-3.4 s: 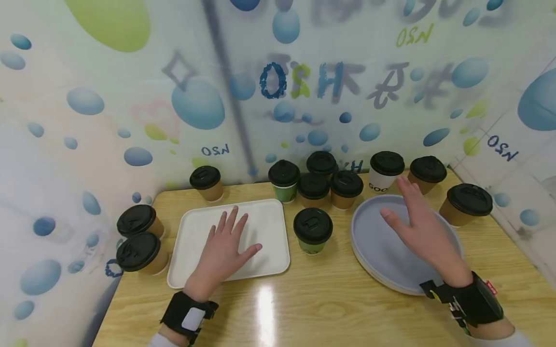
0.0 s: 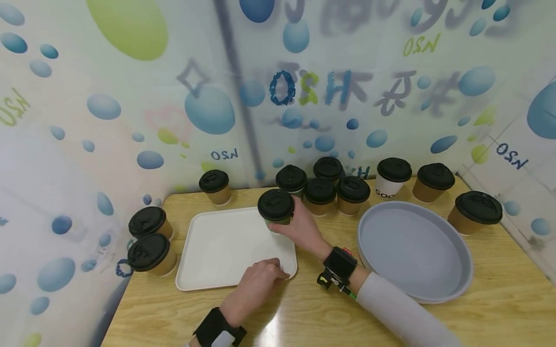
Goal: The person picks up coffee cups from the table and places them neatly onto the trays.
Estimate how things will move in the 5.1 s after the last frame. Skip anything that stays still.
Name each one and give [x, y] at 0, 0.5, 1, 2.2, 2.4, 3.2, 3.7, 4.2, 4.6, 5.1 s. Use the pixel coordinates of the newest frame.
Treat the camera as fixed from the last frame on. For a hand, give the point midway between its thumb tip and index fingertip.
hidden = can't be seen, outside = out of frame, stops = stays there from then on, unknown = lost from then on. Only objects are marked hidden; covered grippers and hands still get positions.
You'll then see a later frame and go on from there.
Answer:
brown paper cup with black lid: [353, 195] [353, 195] [353, 195] [353, 195] [353, 195] [352, 194] [350, 194] [355, 189] [362, 186] [363, 188]
right hand: [273, 210] [268, 208] [269, 207] [348, 183] [358, 180] [350, 184] [345, 186] [352, 182] [360, 178] [360, 181]

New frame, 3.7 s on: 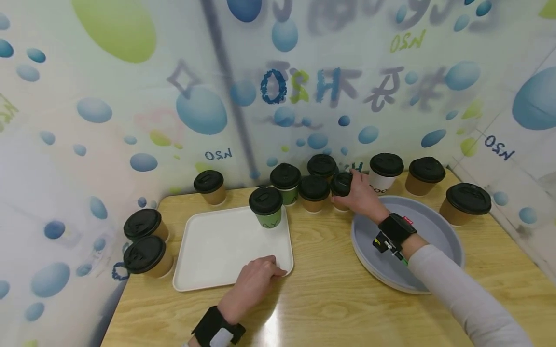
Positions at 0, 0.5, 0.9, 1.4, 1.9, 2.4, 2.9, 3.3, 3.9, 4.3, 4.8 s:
brown paper cup with black lid: [343, 190] [348, 185] [354, 181] [355, 184] [320, 201] [284, 227] [271, 242] [268, 243] [273, 243] stops
left hand: [277, 275] [276, 275] [277, 274] [277, 274] [276, 275] [269, 281] [270, 284] stops
right hand: [339, 183] [345, 178] [353, 174] [352, 177] [314, 197] [280, 222] [268, 236] [265, 238] [295, 245] [290, 251] [288, 254]

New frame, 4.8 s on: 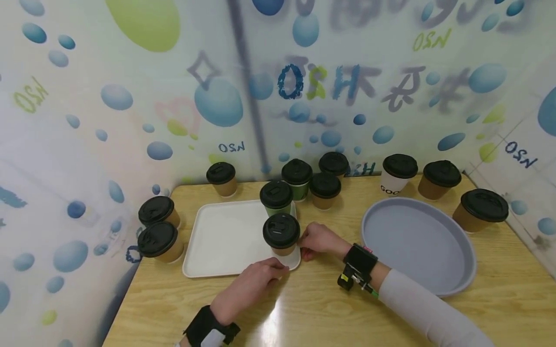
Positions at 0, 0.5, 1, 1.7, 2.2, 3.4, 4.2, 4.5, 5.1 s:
brown paper cup with black lid: [161, 242] [161, 242] [161, 242] [161, 242] [161, 242] [161, 242] [159, 242] [169, 236] [219, 220]
white rectangular tray: [243, 237] [253, 240] [262, 243] stops
left hand: [277, 279] [287, 283] [295, 290] [275, 273] [247, 243] [152, 232] [154, 238] [162, 232] [211, 217]
right hand: [296, 250] [307, 255] [315, 260] stops

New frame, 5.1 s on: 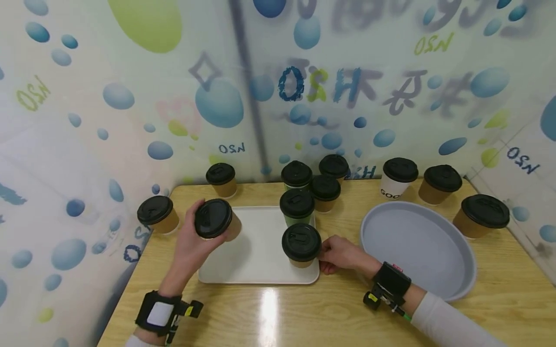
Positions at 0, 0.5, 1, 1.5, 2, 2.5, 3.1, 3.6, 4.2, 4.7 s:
brown paper cup with black lid: [217, 221] [240, 215] [254, 211] [262, 210] stops
left hand: [210, 218] [234, 210] [247, 208] [256, 206] [257, 208] [256, 209] [237, 215] [193, 207] [152, 202] [148, 204]

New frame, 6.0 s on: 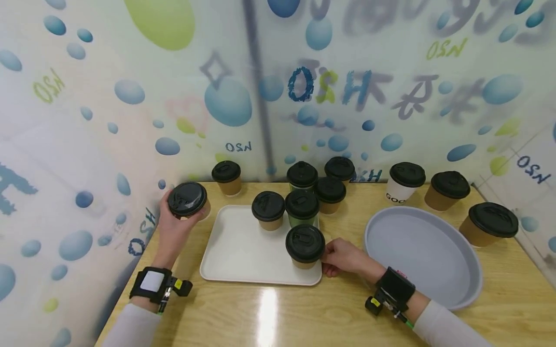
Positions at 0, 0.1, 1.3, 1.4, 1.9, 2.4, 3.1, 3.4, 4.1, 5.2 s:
brown paper cup with black lid: [189, 201] [200, 202] [232, 210] [232, 209] [233, 209] [232, 213] stops
left hand: [184, 199] [194, 200] [226, 210] [226, 209] [230, 214] [228, 217] [217, 221] [215, 225] [210, 221] [212, 180]

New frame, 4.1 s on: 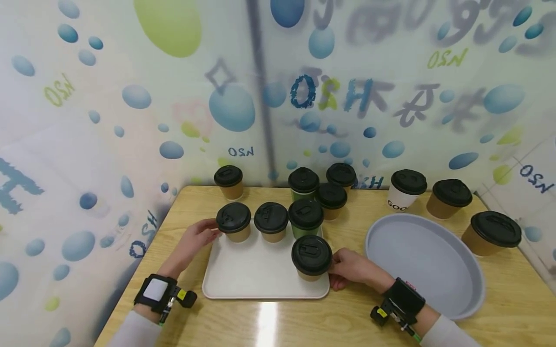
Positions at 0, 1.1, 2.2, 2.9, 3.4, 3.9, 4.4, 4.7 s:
brown paper cup with black lid: [229, 182] [229, 182] [224, 182] [201, 185] [189, 189] [192, 194] [210, 212] [230, 232]
left hand: [211, 224] [214, 184] [217, 176] [194, 179] [182, 184] [184, 191] [203, 210] [223, 230]

